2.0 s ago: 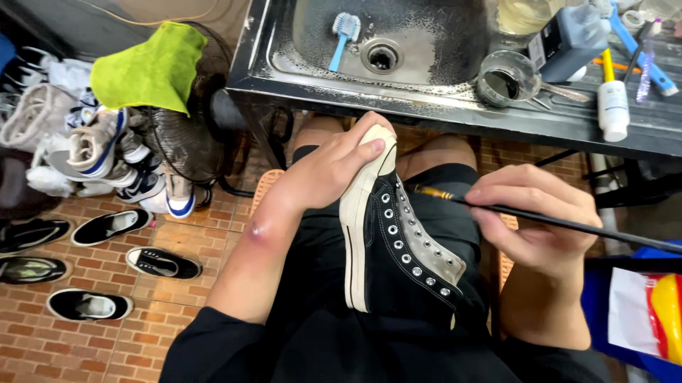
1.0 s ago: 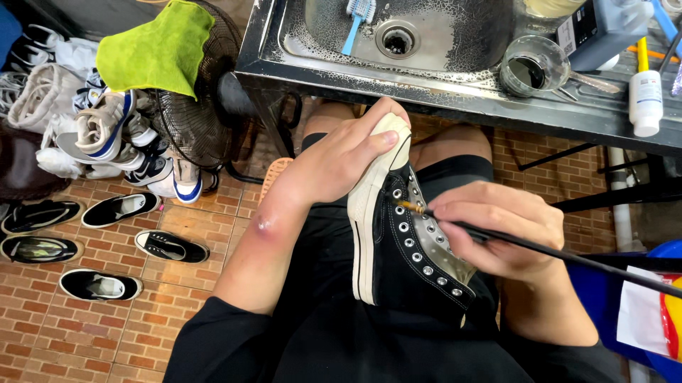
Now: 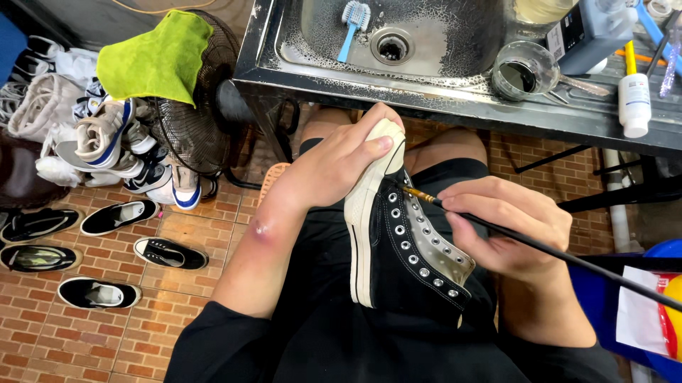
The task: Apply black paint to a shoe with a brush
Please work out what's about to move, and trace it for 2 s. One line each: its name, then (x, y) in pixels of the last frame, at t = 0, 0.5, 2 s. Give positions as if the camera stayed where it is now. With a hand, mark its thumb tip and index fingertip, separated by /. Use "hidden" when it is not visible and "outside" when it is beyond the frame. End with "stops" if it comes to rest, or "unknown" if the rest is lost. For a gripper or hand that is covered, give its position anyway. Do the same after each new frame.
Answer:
long black paintbrush: (535, 244) (542, 247) (533, 260)
right hand: (448, 206)/(446, 204) (445, 210)/(443, 216) (433, 230)/(431, 230)

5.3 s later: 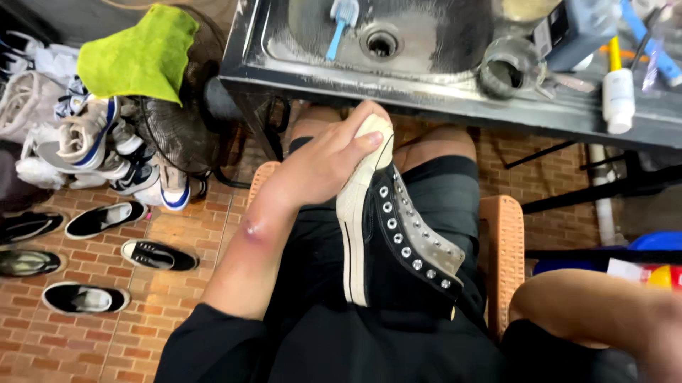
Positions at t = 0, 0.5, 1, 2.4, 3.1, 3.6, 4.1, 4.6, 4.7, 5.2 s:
long black paintbrush: hidden (592, 57) (584, 56) (520, 243) (533, 238) (532, 236) (532, 237) (534, 236) (534, 237) (538, 248)
left hand: (385, 135)/(394, 128) (378, 132)/(386, 136) stops

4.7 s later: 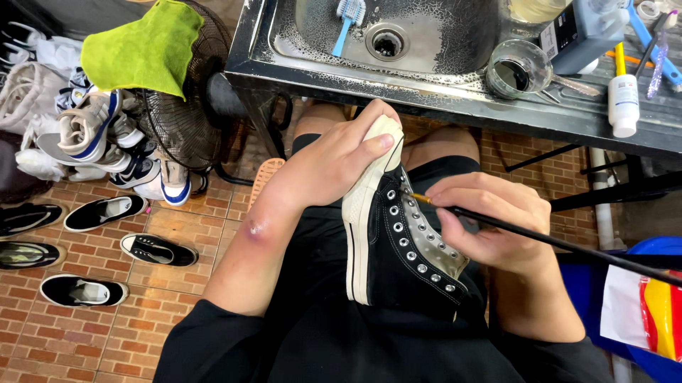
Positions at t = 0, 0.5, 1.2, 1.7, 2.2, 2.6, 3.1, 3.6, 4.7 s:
black high-top sneaker: (394, 229) (394, 228) (394, 228) (393, 244) (391, 250) (375, 220) (361, 226) (370, 221) (366, 213)
long black paintbrush: (541, 237) (544, 248) (548, 249) (552, 244) (579, 173) (605, 62) (601, 56) (593, 50) (490, 248)
left hand: (389, 135)/(390, 139) (388, 133)/(391, 137) (388, 132)/(390, 136) (386, 134)/(392, 131) (360, 189)/(390, 140) (330, 194)/(358, 179) (295, 191)/(344, 177) (308, 207)/(350, 167) (322, 203)/(364, 189)
right hand: (436, 204)/(436, 204) (436, 221)/(436, 226) (438, 223)/(437, 228) (476, 231)/(467, 230) (565, 169)/(556, 160) (592, 69)/(595, 59) (546, 65)/(548, 56) (541, 64)/(536, 64) (388, 214)/(384, 213)

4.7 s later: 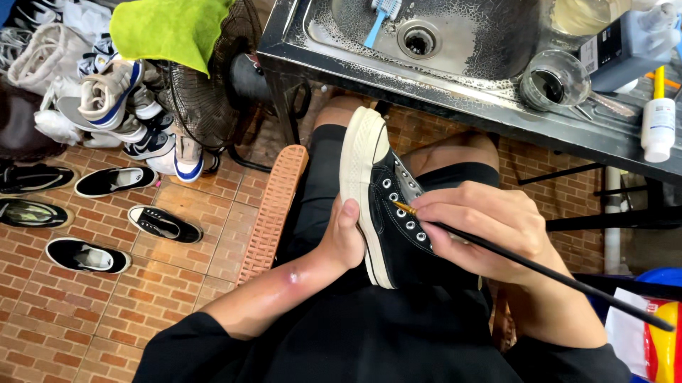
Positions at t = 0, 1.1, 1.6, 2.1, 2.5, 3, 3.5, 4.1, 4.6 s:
long black paintbrush: (530, 264) (528, 277) (540, 280) (551, 270) (550, 265) (553, 247) (557, 246) (561, 252) (557, 242)
left hand: (351, 198)/(391, 188) (352, 197)/(391, 179) (353, 199)/(393, 182) (353, 200)/(391, 175) (355, 202)/(389, 174) (354, 203)/(392, 178) (354, 203)/(389, 174) stops
right hand: (423, 217)/(420, 215) (418, 229)/(420, 224) (419, 227)/(421, 223) (429, 222)/(435, 222) (425, 223)/(432, 219) (433, 211)/(438, 210) (435, 211)/(441, 209) (440, 215)/(446, 215) (443, 209)/(446, 212)

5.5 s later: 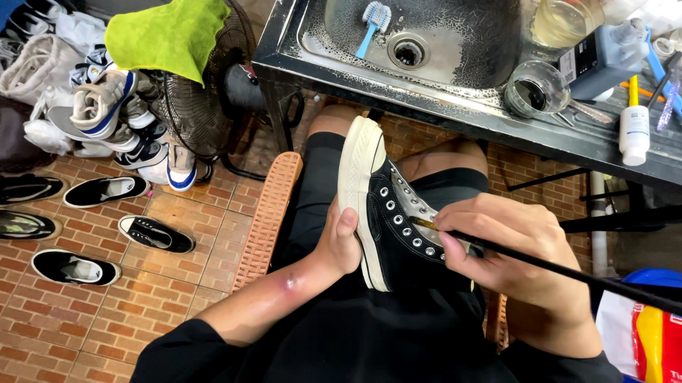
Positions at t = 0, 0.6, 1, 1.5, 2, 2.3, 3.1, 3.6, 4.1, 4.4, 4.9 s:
black high-top sneaker: (390, 218) (390, 218) (391, 218) (390, 218) (392, 218) (391, 217) (368, 209) (378, 214) stops
long black paintbrush: (543, 265) (521, 282) (541, 268) (524, 283) (522, 288) (546, 297) (643, 128) (611, 81) (628, 81) (552, 192) (503, 284)
left hand: (349, 206)/(377, 178) (349, 207)/(377, 173) (349, 207)/(378, 173) (348, 207)/(373, 171) (351, 206)/(370, 168) (350, 206)/(370, 166) (317, 192)/(353, 166) (333, 200)/(365, 169) (336, 198)/(368, 178) (340, 195)/(361, 168) (342, 193)/(345, 152)
right hand: (439, 231)/(442, 234) (419, 240)/(419, 238) (424, 228)/(428, 224) (420, 241)/(416, 236) (425, 248)/(423, 246) (432, 248)/(430, 244) (598, 94)/(602, 88) (560, 90)/(557, 87) (577, 83)/(572, 82) (529, 175)/(516, 168) (427, 235)/(420, 238)

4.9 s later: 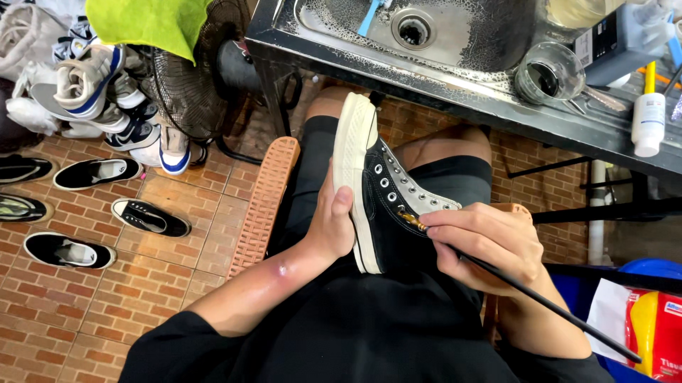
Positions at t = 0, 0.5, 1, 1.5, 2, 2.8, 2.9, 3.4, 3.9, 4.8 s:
long black paintbrush: (517, 285) (523, 276) (520, 281) (502, 285) (515, 269) (527, 287) (529, 293) (520, 290) (510, 286) (657, 126)
left hand: (344, 181)/(346, 137) (345, 183)/(350, 138) (344, 183)/(351, 137) (348, 183)/(347, 136) (345, 184)/(347, 135) (346, 184)/(348, 136) (347, 183)/(348, 135) (348, 183)/(349, 136) (348, 182)/(347, 135) (317, 166)/(350, 152)
right hand: (435, 230)/(428, 233) (438, 226)/(431, 227) (437, 227)/(432, 228) (425, 227)/(422, 227) (429, 218)/(427, 214) (439, 236)/(435, 239) (438, 238)/(435, 241) (434, 239)/(431, 242) (428, 237)/(427, 236) (638, 114)/(623, 116)

